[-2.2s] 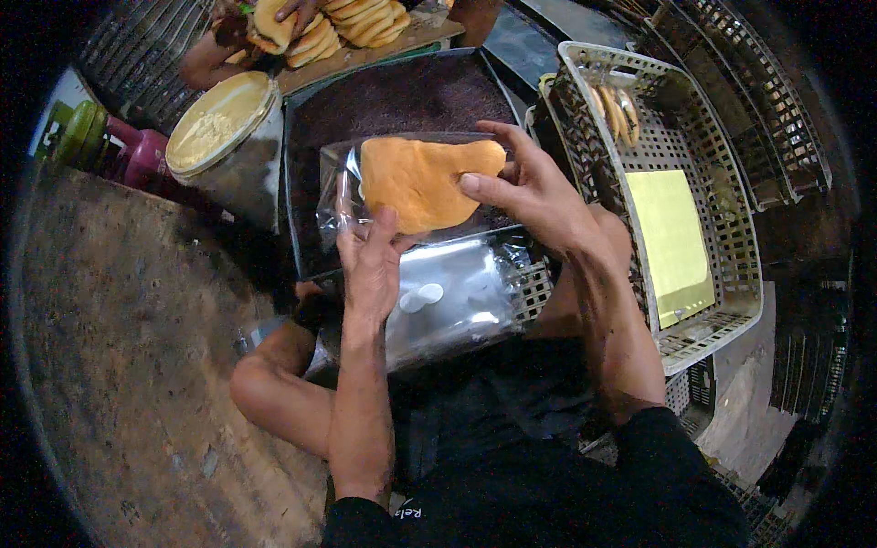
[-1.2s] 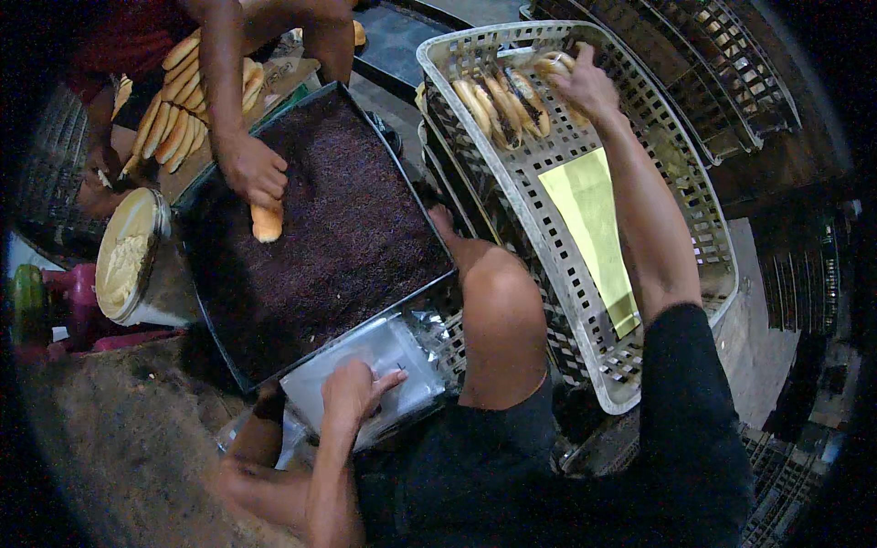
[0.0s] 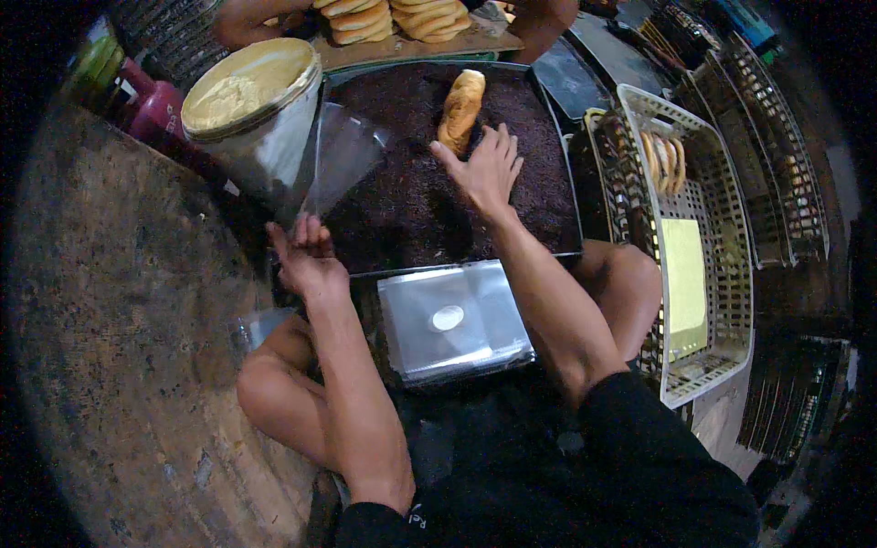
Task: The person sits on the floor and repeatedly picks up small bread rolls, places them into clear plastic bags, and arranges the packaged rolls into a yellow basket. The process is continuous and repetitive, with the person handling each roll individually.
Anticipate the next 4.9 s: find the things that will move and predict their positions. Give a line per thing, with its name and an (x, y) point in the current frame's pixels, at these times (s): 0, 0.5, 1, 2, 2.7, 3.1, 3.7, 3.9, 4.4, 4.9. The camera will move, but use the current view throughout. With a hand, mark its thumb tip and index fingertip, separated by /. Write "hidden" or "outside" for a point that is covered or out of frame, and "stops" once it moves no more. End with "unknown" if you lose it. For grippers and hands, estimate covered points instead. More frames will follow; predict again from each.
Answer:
golden bread roll: (460, 111) (479, 173) (484, 201) (674, 187) (687, 171) stops
clear plastic bag: (340, 162) (376, 212) (443, 187) (650, 182) (687, 171) stops
golden bread roll: hidden hidden hidden hidden (465, 105) (465, 105) (465, 105) (464, 109) (508, 161) (494, 188)
clear plastic bag: hidden hidden hidden hidden (514, 306) (523, 214) (373, 190) (355, 179) (377, 180) (472, 188)
left hand: (266, 224)/(293, 222) (290, 206)/(330, 190) (384, 192)/(406, 164) (722, 199)/(709, 199) (504, 315)/(466, 327) (525, 255)/(525, 267) (304, 182)/(322, 192) (277, 213)/(312, 198) (281, 194)/(311, 178) (435, 198)/(439, 173)
right hand: (440, 149)/(481, 130) (495, 178)/(510, 166) (569, 204)/(573, 167) (756, 272)/(783, 247) (708, 143)/(719, 134) (613, 246)/(606, 243) (449, 149)/(486, 129) (458, 144)/(488, 130) (555, 147)/(553, 143) (570, 214)/(582, 180)

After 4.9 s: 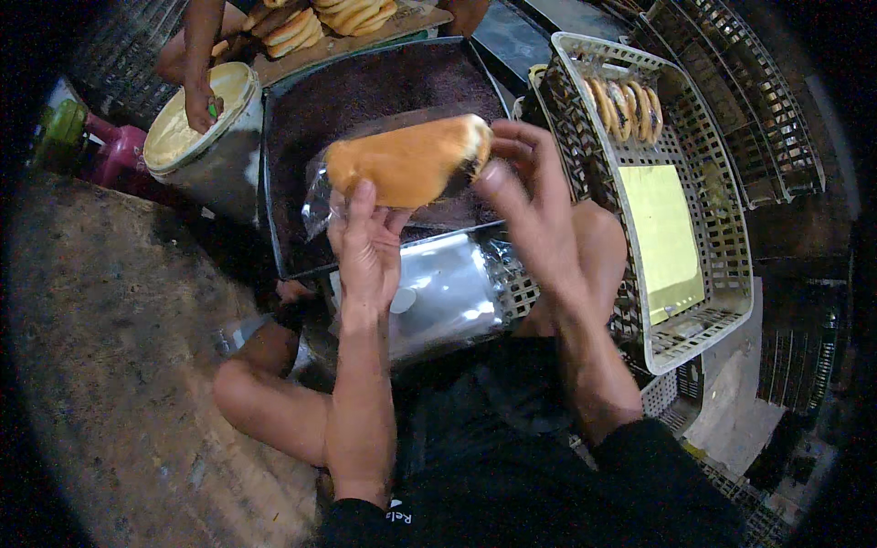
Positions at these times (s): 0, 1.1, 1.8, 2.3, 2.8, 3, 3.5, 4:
golden bread roll: (408, 162) (667, 114) (667, 114) (667, 114) (667, 114) (667, 114) (667, 114) hidden
clear plastic bag: (395, 167) (667, 114) (667, 114) (667, 114) (667, 114) (667, 114) (667, 114) hidden
golden bread roll: hidden hidden (380, 122) (403, 94) (419, 139) (500, 151) (418, 134) (643, 137)
clear plastic bag: hidden (417, 294) (402, 197) (307, 211) (294, 193) (339, 184) (433, 140) (636, 135)
left hand: (341, 185)/(357, 160) (466, 289)/(442, 309) (306, 193)/(324, 193) (231, 227)/(258, 209) (229, 223)/(252, 202) (240, 188)/(256, 178) (368, 167)/(393, 143) (485, 284)/(441, 301)
right hand: (475, 170)/(492, 133) (585, 95)/(584, 76) (492, 165)/(506, 134) (400, 123)/(429, 103) (445, 117)/(458, 109) (563, 113)/(547, 90) (506, 202)/(530, 144) (635, 164)/(663, 116)

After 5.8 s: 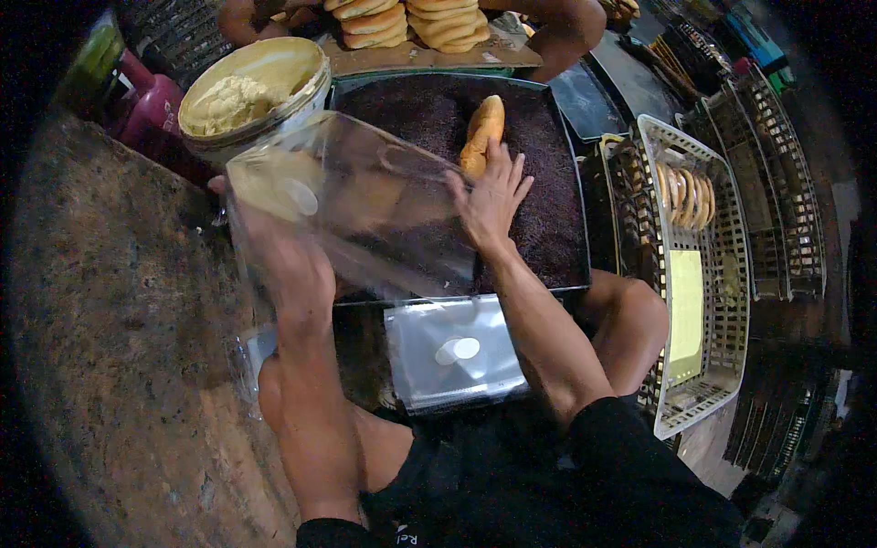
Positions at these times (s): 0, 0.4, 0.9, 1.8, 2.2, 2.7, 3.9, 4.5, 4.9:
golden bread roll: (481, 136) (484, 197) (566, 227) (487, 187) (720, 193) (669, 252) stops
clear plastic bag: (349, 212) (373, 205) (455, 197) (489, 198) (718, 197) (669, 252) stops
golden bread roll: hidden hidden hidden hidden (473, 138) (473, 138) (473, 138) (520, 186) (560, 224)
clear plastic bag: hidden hidden hidden hidden hidden (471, 339) (411, 180) (359, 168) (399, 161)
left hand: (218, 175)/(248, 149) (213, 210)/(260, 202) (325, 177)/(362, 155) (443, 178)/(444, 165) (484, 287)/(454, 308) (504, 334)/(471, 333) (338, 141)/(337, 161) (226, 180)/(246, 147) (289, 167)/(304, 152)
right hand: (456, 174)/(494, 144) (507, 192)/(528, 160) (628, 215)/(618, 180) (526, 264)/(612, 191) (693, 211)/(724, 179) (612, 224)/(626, 191) (519, 185)/(504, 195) (548, 175)/(569, 152) (607, 208)/(621, 189)

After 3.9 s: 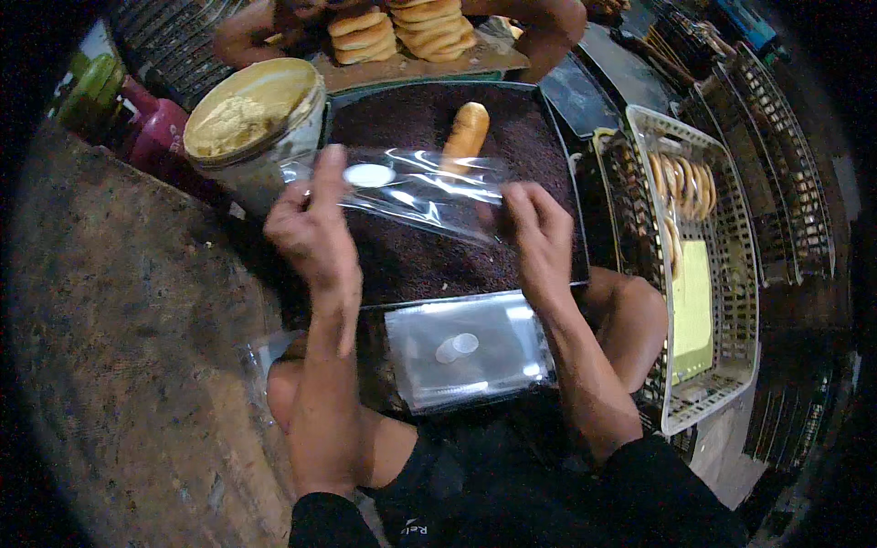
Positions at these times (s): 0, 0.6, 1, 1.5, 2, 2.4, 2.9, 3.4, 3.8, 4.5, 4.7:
golden bread roll: (465, 138) (516, 190) (555, 225) (529, 241) (508, 188) (508, 194) (621, 168) (687, 247) stops
clear plastic bag: (404, 189) (355, 180) (395, 171) (505, 228) (485, 188) (513, 195) (613, 168) (687, 251) stops
clear plastic bag: hidden hidden hidden hidden hidden hidden hidden (466, 325) (516, 219) (488, 223) (440, 211)
left hand: (332, 156)/(334, 174) (230, 196)/(249, 165) (289, 182)/(304, 167) (473, 235)/(431, 188) (435, 209)/(483, 192) (422, 210)/(473, 208) (447, 197)/(450, 196) (508, 343)/(470, 351) (454, 252)/(410, 226) (415, 199)/(438, 200) (348, 177)/(352, 187)
right hand: (509, 188)/(497, 199) (543, 177)/(564, 153) (600, 205)/(615, 185) (596, 249)/(602, 220) (545, 268)/(560, 258) (585, 272)/(603, 262) (626, 199)/(642, 140) (691, 203)/(704, 181) (572, 268)/(565, 279) (530, 273)/(522, 265) (516, 214)/(507, 229)

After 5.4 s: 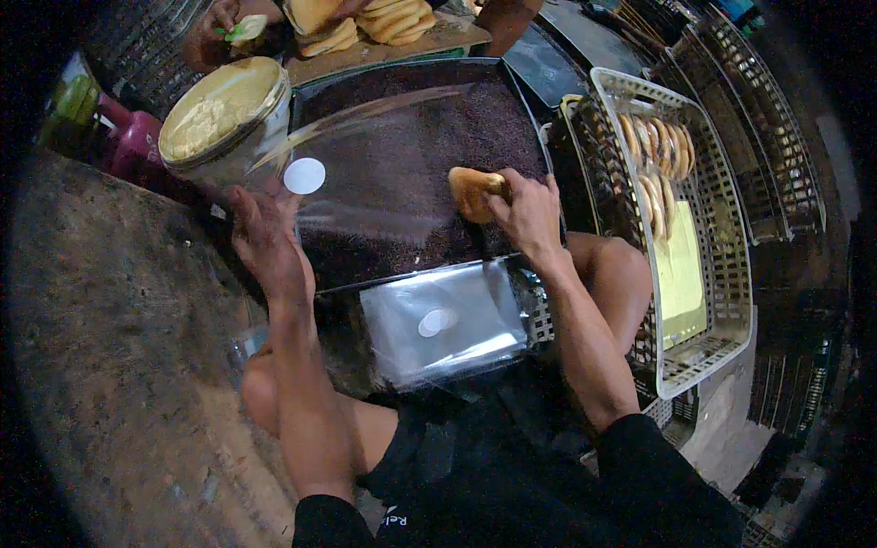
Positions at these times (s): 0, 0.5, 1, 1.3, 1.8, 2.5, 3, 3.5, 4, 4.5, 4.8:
golden bread roll: (474, 193) (475, 185) (402, 187) (621, 106) (677, 208) stops
clear plastic bag: (370, 164) (442, 183) (396, 195) (623, 110) (677, 211) stops
golden bread roll: hidden (446, 124) (446, 124) (446, 124) (446, 124) (446, 124) (446, 124) (493, 140) (543, 182) (414, 179) (402, 197)
clear plastic bag: hidden hidden hidden (461, 318) (474, 300) (413, 215) (316, 234) (321, 190) (345, 193) (404, 190) (401, 206)
left hand: (232, 200)/(258, 173) (336, 193)/(363, 158) (386, 199)/(383, 186) (436, 256)/(419, 273) (473, 288)/(445, 309) (353, 187)/(357, 200) (194, 242)/(226, 218) (194, 223)/(227, 191) (254, 207)/(287, 197) (365, 190)/(374, 173) (392, 200)/(387, 195)
right hand: (492, 198)/(505, 181) (538, 182)/(533, 144) (423, 266)/(426, 159) (620, 148)/(658, 106) (667, 147)/(680, 128) (495, 212)/(484, 228) (489, 157)/(502, 138) (505, 150)/(517, 140) (597, 163)/(583, 141) (523, 199)/(524, 151) (437, 258)/(429, 186)

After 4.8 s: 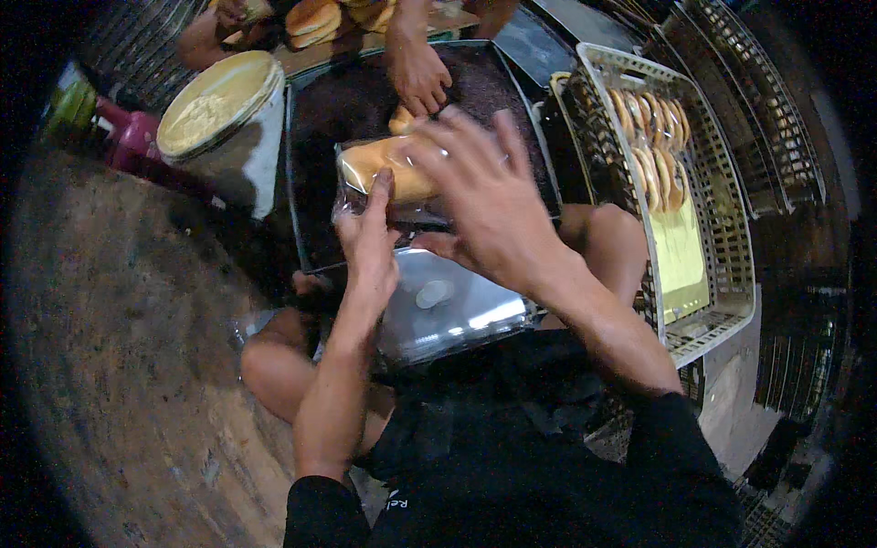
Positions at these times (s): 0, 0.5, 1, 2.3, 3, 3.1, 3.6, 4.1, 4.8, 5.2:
golden bread roll: (391, 169) (693, 158) (691, 180) (691, 180) (691, 180) (691, 180) (691, 180) (691, 180) hidden hidden
clear plastic bag: (391, 178) (693, 160) (691, 182) (691, 182) (691, 182) (691, 182) (691, 182) (691, 182) hidden hidden
golden bread roll: (403, 118) (403, 118) (403, 118) (403, 118) (455, 119) (476, 174) (485, 177) (370, 148) (645, 181) (645, 181)
clear plastic bag: hidden (441, 287) (418, 221) (441, 175) (300, 171) (337, 173) (404, 172) (367, 158) (644, 184) (644, 184)
clear plastic bag: hidden hidden hidden hidden hidden hidden hidden hidden (452, 288) (453, 157)
left hand: (380, 171)/(378, 170) (451, 296)/(415, 298) (438, 213)/(437, 240) (385, 171)/(412, 175) (220, 197)/(251, 176) (234, 184)/(263, 166) (281, 174)/(307, 153) (316, 172)/(339, 165) (472, 292)/(442, 305) (377, 194)/(432, 210)
right hand: (426, 224)/(411, 150) (682, 162)/(710, 145) (508, 173)/(505, 170) (501, 189)/(498, 190) (468, 135)/(484, 128) (493, 181)/(507, 164) (556, 178)/(546, 141) (402, 170)/(409, 117) (684, 141)/(696, 126) (524, 197)/(513, 198)

